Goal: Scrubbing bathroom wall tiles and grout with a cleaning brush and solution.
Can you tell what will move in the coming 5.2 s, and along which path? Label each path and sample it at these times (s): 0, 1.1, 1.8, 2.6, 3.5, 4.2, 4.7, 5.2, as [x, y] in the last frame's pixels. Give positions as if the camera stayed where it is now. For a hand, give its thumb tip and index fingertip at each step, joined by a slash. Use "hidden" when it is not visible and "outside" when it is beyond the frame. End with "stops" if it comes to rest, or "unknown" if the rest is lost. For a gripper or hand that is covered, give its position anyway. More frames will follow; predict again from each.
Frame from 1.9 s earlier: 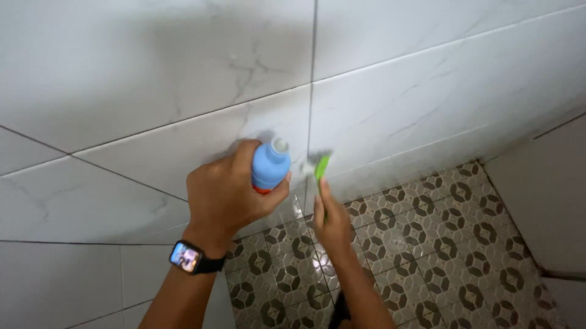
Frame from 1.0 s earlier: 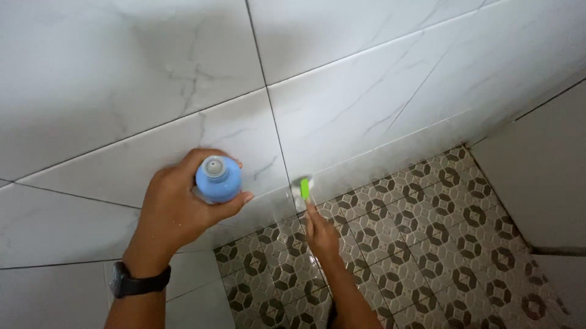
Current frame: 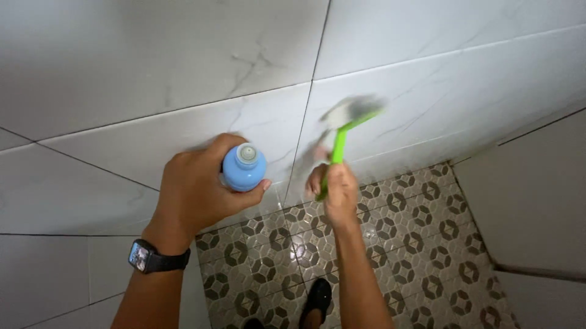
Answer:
blue cleaner bottle with red label: [244, 169] [237, 165] [230, 159] [241, 197] [237, 211] [230, 204] [224, 211] [223, 207]
green scrub brush: [341, 137] [306, 181] [301, 169] [336, 114] [317, 182] [323, 182] [343, 124] [364, 127]
left hand: [268, 185]/[248, 151] [267, 183]/[248, 149] [262, 179]/[243, 147] [264, 200]/[247, 180] [261, 213]/[244, 187] [251, 209]/[226, 184] [245, 212]/[224, 189] [242, 213]/[223, 193]
right hand: [331, 168]/[331, 157] [315, 202]/[315, 218] [310, 195]/[310, 215] [336, 143]/[328, 169] [322, 194]/[320, 216] [327, 192]/[325, 212] [348, 146]/[343, 172] [367, 151]/[356, 179]

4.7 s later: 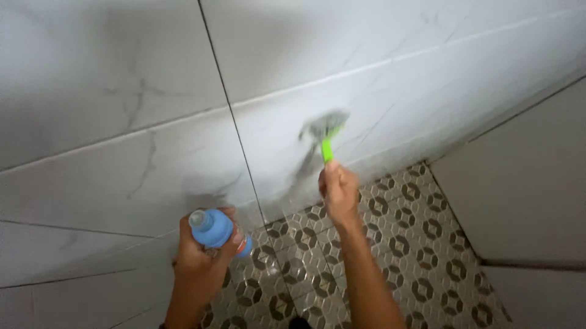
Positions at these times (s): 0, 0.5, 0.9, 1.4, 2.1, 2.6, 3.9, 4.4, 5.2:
blue cleaner bottle with red label: [218, 231] [216, 227] [219, 230] [219, 228] [223, 228] [227, 229] [209, 242] [204, 204] [225, 157]
green scrub brush: [327, 144] [346, 146] [333, 188] [364, 147] [325, 159] [319, 145] [316, 135] [290, 170] [325, 145]
left hand: [238, 231]/[216, 210] [235, 232]/[215, 214] [238, 234]/[216, 212] [242, 232]/[219, 207] [248, 235]/[227, 210] [249, 237]/[229, 214] [227, 236]/[211, 222] [228, 209]/[204, 177] [252, 160]/[225, 134]
right hand: [332, 165]/[328, 188] [349, 168]/[340, 193] [337, 203]/[335, 222] [366, 164]/[356, 189] [327, 179]/[324, 201] [324, 168]/[317, 191] [319, 154]/[308, 183] [295, 183]/[297, 210] [330, 164]/[324, 192]

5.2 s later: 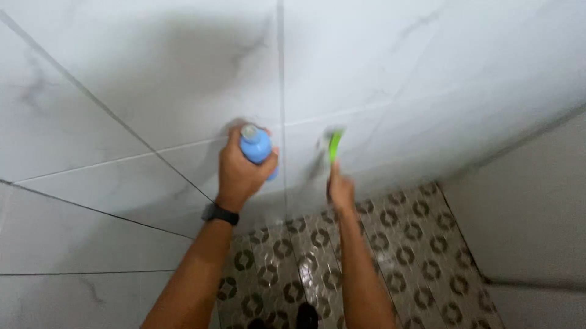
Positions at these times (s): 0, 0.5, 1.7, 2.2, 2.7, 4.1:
blue cleaner bottle with red label: [258, 151] [245, 152] [234, 143] outside outside outside
green scrub brush: [333, 152] [326, 182] [333, 124] [306, 97] outside [205, 131]
left hand: [276, 153]/[259, 135] [263, 144]/[247, 128] [258, 140]/[235, 116] outside unknown
right hand: [337, 167]/[331, 190] [332, 186]/[328, 210] [337, 138]/[334, 166] [319, 123]/[317, 135] [356, 53]/outside [215, 174]/[214, 135]

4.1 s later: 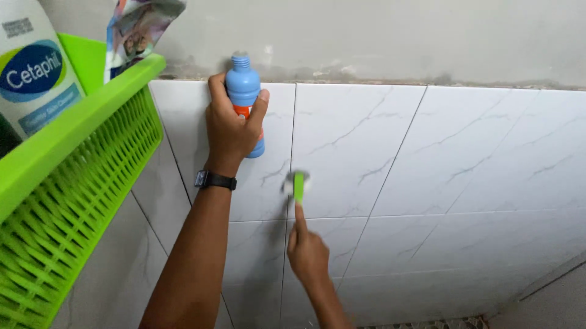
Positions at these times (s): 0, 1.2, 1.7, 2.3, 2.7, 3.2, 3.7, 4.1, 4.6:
blue cleaner bottle with red label: [245, 106] [258, 112] [251, 110] [248, 112] [241, 110] stops
green scrub brush: [299, 196] [312, 171] [324, 114] [320, 105] [302, 204] [303, 182] [340, 98] [309, 174] [302, 195]
left hand: [266, 92]/[238, 77] [273, 101]/[252, 85] [258, 98]/[250, 77] [265, 103]/[253, 85] [257, 100]/[249, 86] [255, 101]/[247, 92] [257, 99]/[251, 84] [258, 100]/[253, 83] [256, 105]/[250, 82]
right hand: [295, 225]/[303, 199] [306, 209]/[313, 179] [317, 159]/[321, 131] [314, 149]/[319, 121] [298, 229]/[303, 208] [300, 209]/[304, 186] [332, 142]/[337, 115] [306, 200]/[309, 178] [299, 223]/[305, 199]

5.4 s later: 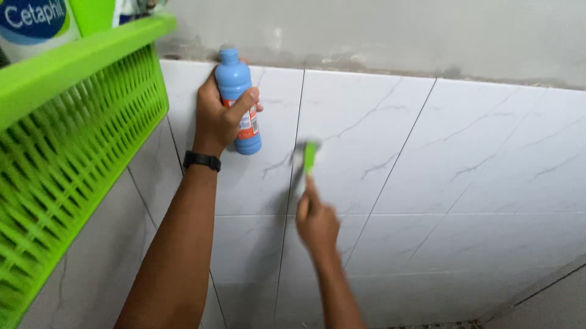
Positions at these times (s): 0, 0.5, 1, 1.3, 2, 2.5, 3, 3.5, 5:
green scrub brush: [309, 165] [317, 181] [333, 144] [330, 159] [335, 126] [310, 173] [303, 175] [307, 142] [311, 174]
right hand: [306, 193]/[310, 171] [315, 206]/[318, 186] [328, 176]/[332, 153] [328, 188]/[331, 168] [331, 159]/[335, 140] [308, 198]/[312, 176] [300, 200]/[304, 178] [301, 175]/[307, 149] [308, 200]/[313, 177]

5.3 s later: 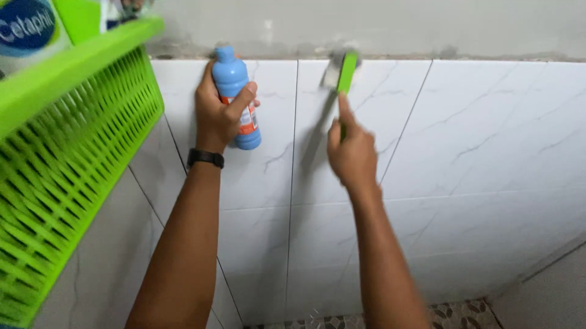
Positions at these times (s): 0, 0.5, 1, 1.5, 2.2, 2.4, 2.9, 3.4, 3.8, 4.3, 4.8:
green scrub brush: [344, 87] [363, 97] [333, 171] [325, 181] [318, 180] [340, 96] [322, 161] [311, 176] [307, 115] [309, 85] [308, 113]
right hand: [336, 128]/[341, 99] [355, 134]/[359, 112] [330, 195]/[333, 176] [325, 202]/[328, 183] [320, 203]/[321, 183] [337, 138]/[338, 112] [323, 187]/[326, 167] [310, 204]/[312, 182] [306, 156]/[307, 127] [307, 126]/[309, 96] [304, 151]/[305, 123]

